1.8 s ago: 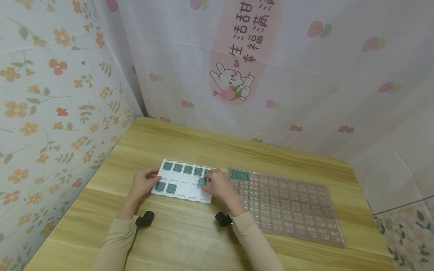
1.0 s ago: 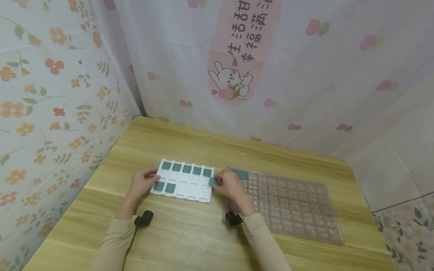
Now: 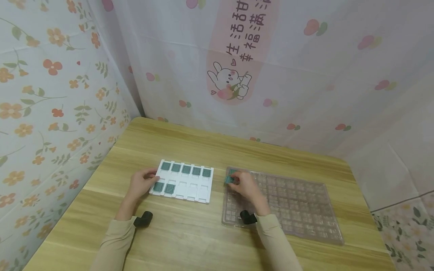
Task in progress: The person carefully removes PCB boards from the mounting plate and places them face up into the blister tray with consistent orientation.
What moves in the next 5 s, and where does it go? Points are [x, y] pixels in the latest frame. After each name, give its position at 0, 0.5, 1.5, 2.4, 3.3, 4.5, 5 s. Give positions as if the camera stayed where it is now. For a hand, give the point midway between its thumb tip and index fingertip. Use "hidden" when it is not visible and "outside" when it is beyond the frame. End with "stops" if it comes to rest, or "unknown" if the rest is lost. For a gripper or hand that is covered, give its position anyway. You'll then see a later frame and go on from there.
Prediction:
small green circuit board: [229, 180] [238, 181] [252, 177] [252, 176] [253, 176] hidden [252, 178]
right hand: [232, 182] [241, 182] [256, 179] [256, 178] [254, 178] [235, 176] [226, 177]

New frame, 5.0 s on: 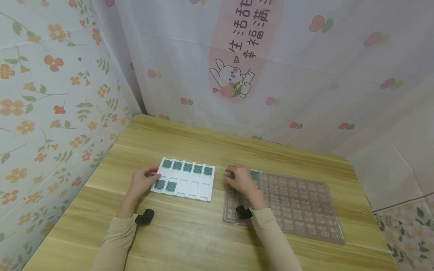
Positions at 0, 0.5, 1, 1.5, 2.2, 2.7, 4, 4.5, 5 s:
right hand: [227, 176] [220, 177] [210, 178] [199, 178] [192, 181] [184, 184] [173, 188] stops

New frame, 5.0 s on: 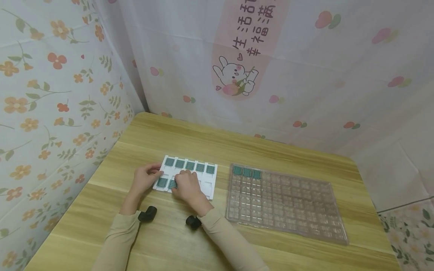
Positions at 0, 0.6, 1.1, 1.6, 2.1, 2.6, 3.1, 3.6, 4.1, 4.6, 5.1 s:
small green circuit board: [174, 184] [175, 182] [184, 178] [196, 176] [203, 174] [214, 174] [225, 174] [235, 175] [238, 179] stops
right hand: [177, 188] [179, 187] [186, 180] [198, 177] [205, 176] [216, 175] [227, 176] [238, 178] stops

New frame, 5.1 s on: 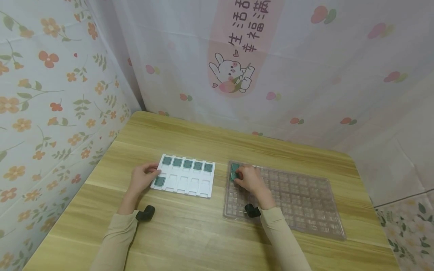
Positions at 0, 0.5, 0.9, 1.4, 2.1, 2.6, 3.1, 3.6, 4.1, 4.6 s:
right hand: [238, 178] [238, 178] [236, 177] [229, 176] [217, 175] [206, 174] [193, 177] [180, 180] [168, 181] [163, 183]

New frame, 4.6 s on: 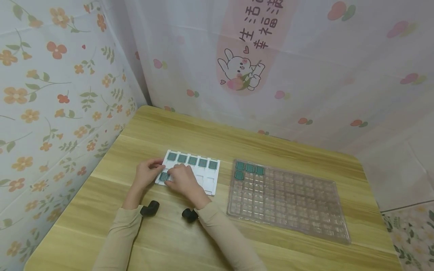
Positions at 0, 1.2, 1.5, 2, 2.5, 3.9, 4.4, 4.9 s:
small green circuit board: [164, 177] [164, 177] [164, 176] [168, 177] [174, 176] [203, 170] [215, 170] [228, 171]
right hand: [168, 179] [168, 181] [168, 181] [173, 181] [178, 180] [206, 172] [218, 171] [231, 173]

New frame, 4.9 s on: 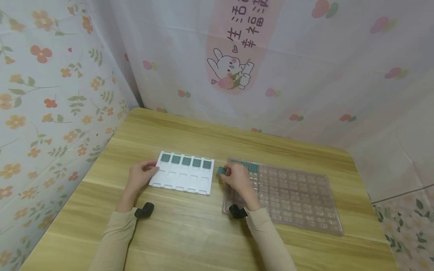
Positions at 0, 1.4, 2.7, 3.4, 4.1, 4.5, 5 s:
small green circuit board: [222, 171] [243, 174] stops
right hand: [225, 173] [248, 176] [245, 174] [229, 169] [215, 164] [210, 163] [209, 164]

